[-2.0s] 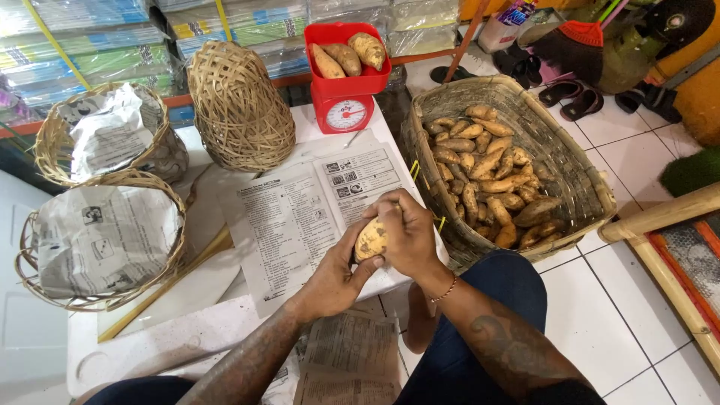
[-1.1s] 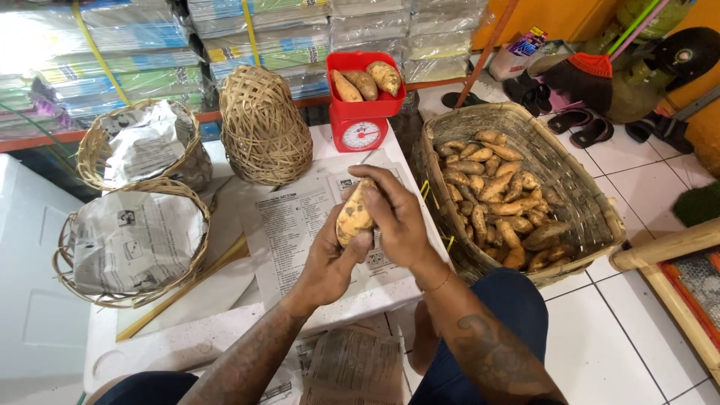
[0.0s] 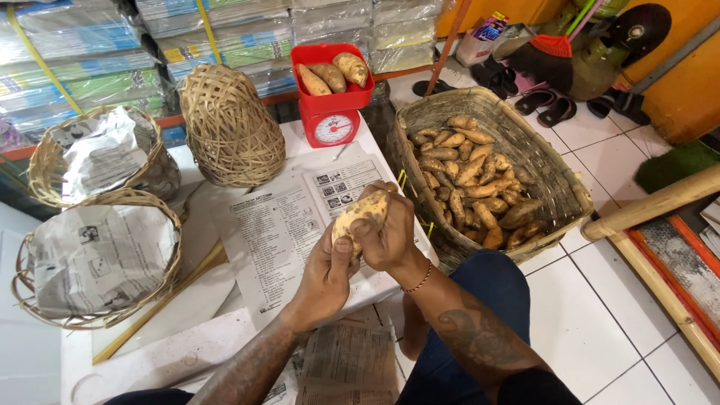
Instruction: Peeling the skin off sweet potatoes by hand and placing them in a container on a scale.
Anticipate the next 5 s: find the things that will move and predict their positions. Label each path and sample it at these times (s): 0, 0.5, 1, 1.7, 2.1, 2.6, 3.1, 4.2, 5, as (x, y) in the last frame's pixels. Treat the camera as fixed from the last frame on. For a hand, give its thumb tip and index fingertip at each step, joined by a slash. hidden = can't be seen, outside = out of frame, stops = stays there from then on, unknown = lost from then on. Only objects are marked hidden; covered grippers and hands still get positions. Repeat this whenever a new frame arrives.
pale sweet potato with dark patches: (360, 218) (353, 221) (350, 228) (357, 226) (349, 217) (379, 147) (307, 51) (324, 65) (324, 65)
left hand: (341, 236)/(366, 228) (338, 235)/(361, 229) (319, 220)/(350, 260) (359, 243)/(370, 248) (339, 225)/(345, 278) (362, 286)/(345, 300) (357, 314)/(356, 302) (357, 317)/(357, 304) (353, 317)/(352, 308)
right hand: (351, 226)/(354, 221) (351, 220)/(361, 221) (365, 216)/(342, 203) (373, 188)/(346, 194) (345, 220)/(328, 189) (391, 139)/(373, 110) (303, 64)/(322, 43) (370, 65)/(390, 76) (496, 195)/(506, 199)

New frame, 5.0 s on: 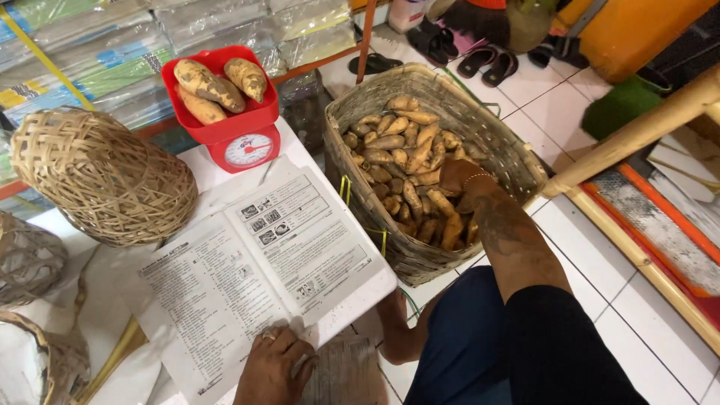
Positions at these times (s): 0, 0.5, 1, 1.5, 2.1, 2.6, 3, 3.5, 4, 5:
left hand: (312, 363)/(309, 353) (314, 361)/(306, 355) (314, 363)/(307, 359) (310, 364)/(307, 355) (312, 358)/(308, 350) (311, 361)/(307, 353) (312, 363)/(307, 355) (315, 370)/(310, 355) (315, 363)/(310, 358) (336, 344)/(320, 287)
right hand: (450, 183)/(460, 185) (400, 204)/(405, 206) (415, 216)/(419, 215) (413, 211)/(419, 212) (427, 179)/(429, 185) (432, 205)/(433, 209) (414, 174)/(416, 174) (376, 154)/(374, 140) (394, 173)/(386, 158) (339, 267)/(342, 234)

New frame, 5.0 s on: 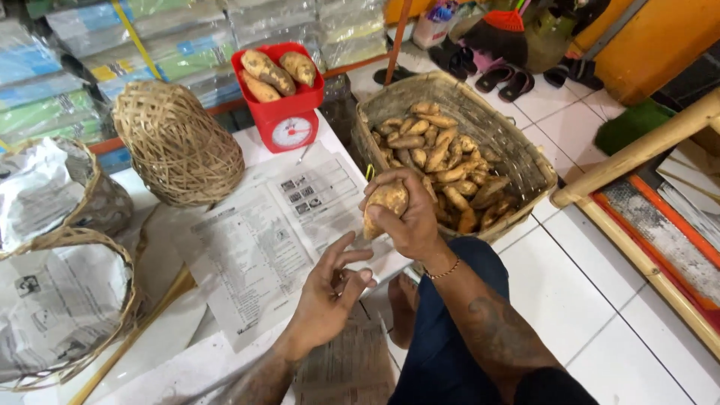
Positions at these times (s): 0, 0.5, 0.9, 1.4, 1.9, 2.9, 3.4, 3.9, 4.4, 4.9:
plump tan sweet potato with pointed tip: (385, 206) (361, 235) (355, 251) (343, 268) (355, 268) (353, 259) (347, 260) (338, 261) (327, 271) (340, 269)
left hand: (367, 276)/(354, 234) (362, 266)/(362, 249) (364, 280)/(355, 237) (355, 292)/(346, 247) (362, 288)/(361, 252) (338, 245)/(359, 250) (334, 245)/(363, 265) (360, 258)/(357, 260) (309, 228)/(348, 255) (327, 243)/(357, 247)
right hand: (374, 210)/(379, 181) (349, 235)/(357, 184) (344, 243)/(346, 236) (340, 245)/(334, 249) (363, 224)/(354, 246) (365, 214)/(324, 235) (353, 238)/(328, 230) (354, 229)/(318, 241) (335, 262)/(309, 235) (353, 227)/(315, 238)

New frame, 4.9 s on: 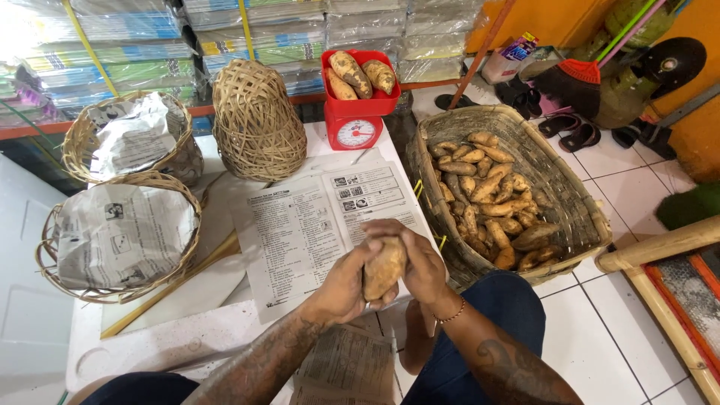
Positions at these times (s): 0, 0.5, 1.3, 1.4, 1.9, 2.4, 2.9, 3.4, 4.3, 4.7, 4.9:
plump tan sweet potato with pointed tip: (384, 268) (386, 261) (385, 261) (383, 262) (392, 245) (387, 244) (392, 247) (393, 247) (392, 230) (394, 250) (391, 253)
left hand: (378, 240)/(401, 252) (393, 265)/(401, 242) (390, 258)/(399, 257) (384, 244)/(394, 259) (384, 238)/(400, 239) (395, 253)/(394, 259) (395, 266)/(397, 265) (396, 273)/(392, 236) (384, 245)/(388, 218) (386, 262)/(399, 227) (384, 266)/(394, 235)
right hand: (406, 231)/(367, 232) (410, 236)/(380, 221) (406, 252)/(384, 228) (396, 255)/(378, 230) (405, 248)/(392, 218) (403, 246)/(385, 223) (408, 244)/(388, 225) (403, 240)/(386, 220) (414, 235)/(400, 202) (393, 279)/(382, 238) (411, 275)/(382, 237)

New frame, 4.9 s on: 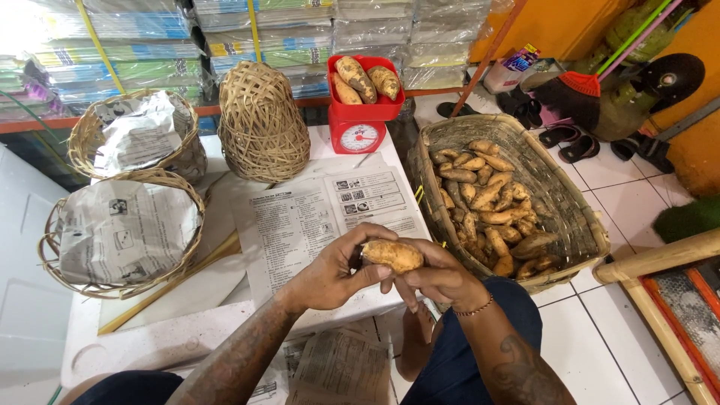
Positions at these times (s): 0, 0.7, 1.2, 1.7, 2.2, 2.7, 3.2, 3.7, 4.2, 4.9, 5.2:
plump tan sweet potato with pointed tip: (393, 255) (382, 256) (385, 248) (382, 251) (382, 250) (374, 258) (375, 259) (369, 260) (381, 266) (373, 265) (380, 256)
left hand: (386, 267)/(396, 238) (382, 246)/(390, 230) (402, 264)/(393, 219) (387, 245)/(396, 231) (383, 247)/(389, 217) (374, 253)/(385, 238) (376, 261)/(381, 244) (384, 253)/(384, 248) (384, 260)/(395, 236) (364, 226)/(382, 246) (392, 264)/(389, 241)
right hand: (411, 278)/(383, 240) (369, 282)/(369, 253) (369, 272)/(371, 244) (364, 270)/(375, 239) (357, 278)/(364, 247) (351, 284)/(360, 248) (353, 288)/(360, 255) (356, 285)/(367, 264) (369, 311)/(367, 279) (354, 291)/(359, 270) (365, 300)/(362, 262)

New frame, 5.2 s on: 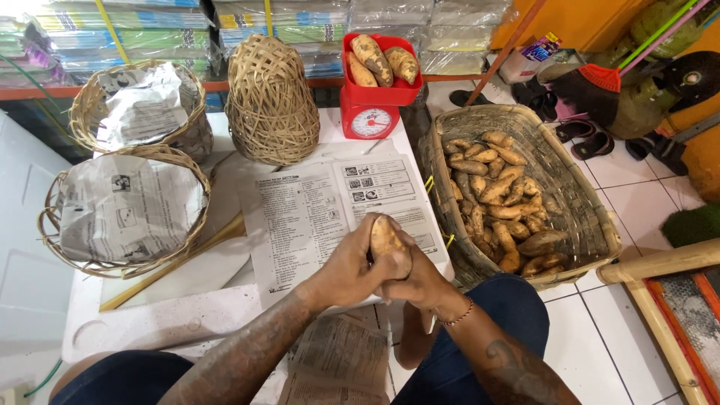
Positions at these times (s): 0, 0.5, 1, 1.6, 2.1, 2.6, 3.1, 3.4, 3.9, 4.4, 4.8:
plump tan sweet potato with pointed tip: (389, 247) (384, 257) (376, 254) (380, 260) (378, 259) (378, 252) (390, 235) (400, 238) (399, 247) (398, 251) (404, 238)
left hand: (402, 257)/(400, 233) (385, 236)/(391, 243) (380, 224)/(390, 236) (377, 224)/(392, 237) (377, 224)/(386, 235) (368, 222)/(390, 227) (368, 224)/(383, 201) (397, 280)/(394, 208) (389, 284)/(378, 212) (396, 289)/(396, 220) (393, 244)/(396, 234)
right hand: (372, 291)/(370, 253) (380, 299)/(365, 262) (356, 287)/(359, 265) (358, 284)/(370, 265) (357, 280)/(371, 259) (351, 277)/(361, 244) (367, 257)/(393, 201) (407, 222)/(396, 208) (397, 227)/(393, 223) (417, 222)/(394, 228) (410, 226)/(402, 223)

